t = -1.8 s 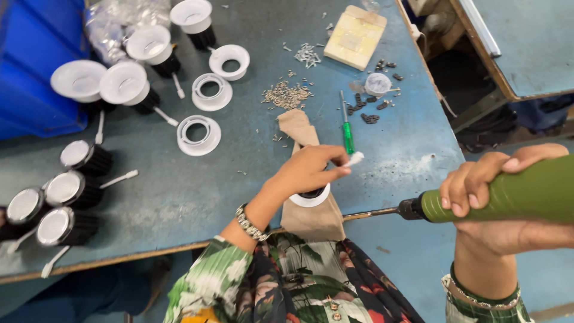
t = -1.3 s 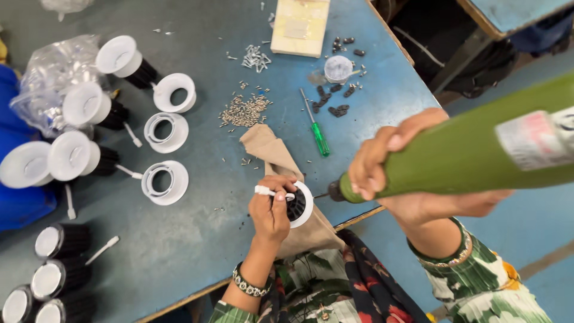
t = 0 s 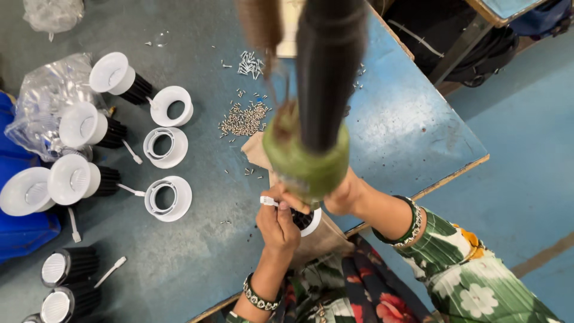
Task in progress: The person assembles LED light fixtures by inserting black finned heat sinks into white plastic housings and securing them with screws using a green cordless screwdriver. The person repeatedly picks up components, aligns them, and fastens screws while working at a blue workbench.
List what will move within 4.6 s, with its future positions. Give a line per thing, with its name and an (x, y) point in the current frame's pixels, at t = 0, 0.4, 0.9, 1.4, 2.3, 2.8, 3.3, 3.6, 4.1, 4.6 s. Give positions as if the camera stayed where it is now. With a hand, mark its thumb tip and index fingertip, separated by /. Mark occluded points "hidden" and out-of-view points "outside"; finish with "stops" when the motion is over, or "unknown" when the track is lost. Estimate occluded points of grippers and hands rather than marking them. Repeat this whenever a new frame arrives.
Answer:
green electric screwdriver: (308, 157) (318, 123) (457, 98) (418, 146) (379, 119) (360, 120) (447, 39) (413, 74) stops
assembled black and white LED fixture: (303, 218) (300, 211) (289, 212) (295, 208) (291, 210) (295, 209) (295, 216) (282, 238) (255, 166) (199, 37)
left hand: (280, 196)/(286, 186) (291, 182)/(297, 180) (279, 166)/(273, 164) (290, 162)/(302, 169) (286, 162)/(304, 171) (290, 163)/(306, 170) (318, 213)/(286, 177) (290, 230)/(283, 195) (250, 222)/(253, 190) (289, 212)/(284, 200)
right hand: (353, 189)/(281, 174) (354, 163)/(287, 145) (535, 187)/(406, 154) (455, 213)/(364, 161) (392, 182)/(331, 146) (377, 170)/(321, 153) (475, 188)/(461, 103) (323, 245)/(333, 213) (269, 153)/(268, 135) (211, 26)/(213, 25)

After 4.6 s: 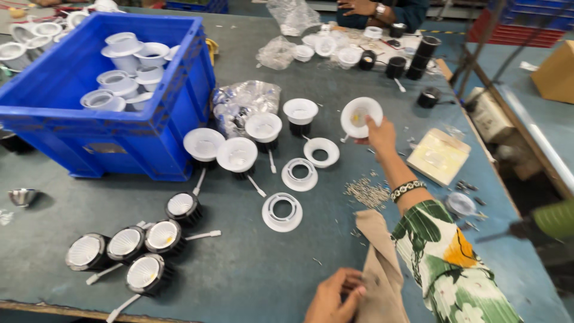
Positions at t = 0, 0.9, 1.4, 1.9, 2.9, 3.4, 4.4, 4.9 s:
assembled black and white LED fixture: (361, 118) (334, 116) stops
white plastic ring housing: (283, 212) (283, 212) (283, 212) (286, 209) (379, 300) (379, 300) (379, 294) (378, 291)
black finned heat sink with wire: (150, 274) (150, 274) (150, 274) (150, 274) (150, 274) (136, 276) (408, 317) (436, 313)
left hand: (362, 288)/(359, 274) (360, 285)/(359, 276) (343, 283)/(343, 275) (299, 228)/(270, 197) (364, 313)/(347, 255) (161, 274)/(109, 261) outside/(388, 282) outside/(363, 268)
right hand: (367, 116)/(365, 116) (358, 92)/(363, 99) (391, 264)/(383, 258) (434, 317)/(436, 313) outside/(440, 322) outside/(433, 322) outside/(411, 282) outside/(421, 280)

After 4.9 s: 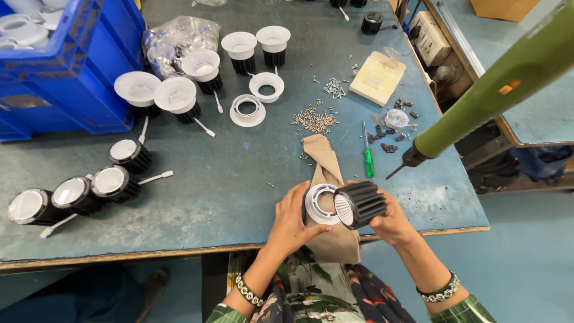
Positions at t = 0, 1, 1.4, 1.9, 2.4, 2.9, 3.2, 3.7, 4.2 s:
black finned heat sink with wire: (361, 205) (328, 201) (326, 200) (326, 199) (331, 199) (319, 198) (321, 201) stops
left hand: (328, 231)/(305, 184) (329, 226)/(302, 181) (328, 225)/(303, 182) (327, 223)/(304, 183) (325, 227)/(306, 176) (331, 223)/(324, 174) (328, 219)/(326, 179) (334, 217)/(331, 179) (334, 222)/(329, 179)
right hand: (372, 225)/(351, 183) (331, 220)/(323, 186) (327, 217)/(325, 184) (326, 217)/(326, 183) (425, 211)/(427, 199) (322, 229)/(335, 191) (322, 228)/(333, 193) (329, 231)/(334, 194) (328, 229)/(335, 192)

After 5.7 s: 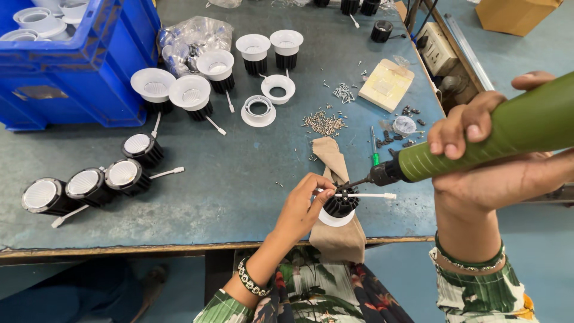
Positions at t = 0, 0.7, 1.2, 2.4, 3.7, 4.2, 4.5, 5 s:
green electric screwdriver: (498, 133) (490, 133) (509, 131) (488, 160) (388, 137) (376, 137) (358, 135) (354, 140)
black finned heat sink with wire: (340, 199) (340, 199) (340, 197) (335, 201) (338, 205) (335, 209) stops
left hand: (332, 191)/(330, 187) (335, 196)/(332, 191) (335, 196)/(337, 178) (337, 182)/(334, 192) (332, 181)/(336, 185) (327, 186)/(327, 191) (319, 186)/(322, 187) (319, 184)/(323, 184)
right hand: outside/(505, 111) outside/(488, 118) outside/(505, 115) (518, 188)/(439, 152) (442, 150)/(369, 139) (439, 144)/(362, 150) (419, 154)/(358, 129) (425, 161)/(350, 136)

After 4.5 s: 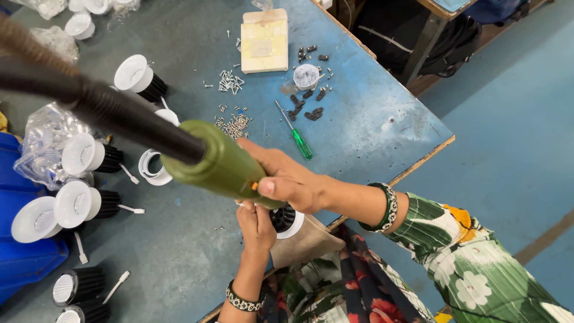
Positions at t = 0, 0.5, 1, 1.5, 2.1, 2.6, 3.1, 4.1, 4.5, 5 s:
green electric screwdriver: (224, 169) (226, 175) (234, 110) (304, 61) (359, 56) (396, 70) (321, 138) (281, 159) (266, 163) (272, 141)
white plastic ring housing: (290, 224) (289, 225) (287, 220) (278, 220) (278, 220) (278, 220) (278, 220) (280, 221) (290, 208) (278, 215)
black finned heat sink with wire: (282, 218) (280, 220) (277, 216) (272, 215) (272, 215) (272, 215) (272, 215) (276, 212) (290, 200) (278, 208)
beige cloth: (303, 242) (303, 242) (303, 242) (303, 242) (285, 188) (290, 186) stops
left hand: (261, 198)/(266, 195) (258, 198)/(264, 193) (270, 201)/(270, 197) (272, 180)/(274, 174) (298, 164)/(297, 156) (256, 156)/(254, 150) (271, 227)/(273, 220) (265, 218)/(263, 213) (274, 212)/(277, 205) (293, 229)/(255, 190)
right hand: (260, 190)/(220, 163) (276, 187)/(220, 172) (312, 147)/(231, 160) (370, 82)/(262, 97) (412, 77)/(331, 78) (479, 67)/(383, 77) (412, 131)/(320, 124) (335, 158)/(271, 157) (282, 182)/(256, 168) (289, 156)/(262, 154)

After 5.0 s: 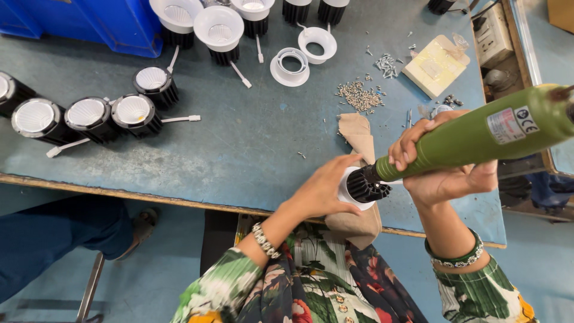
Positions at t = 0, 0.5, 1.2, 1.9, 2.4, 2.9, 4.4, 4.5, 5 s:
green electric screwdriver: (475, 137) (460, 130) (463, 122) (462, 126) (459, 119) (542, 169) outside outside outside
left hand: (360, 210)/(358, 157) (371, 209)/(368, 167) (369, 210)/(366, 168) (368, 207)/(366, 165) (368, 209)/(367, 166) (335, 153)/(331, 139) (411, 182)/(412, 156) stops
right hand: (495, 160)/(433, 138) (489, 149)/(420, 137) (500, 148)/(430, 131) (497, 145)/(421, 134) (494, 138)/(422, 130) (568, 193)/(563, 174) outside outside outside

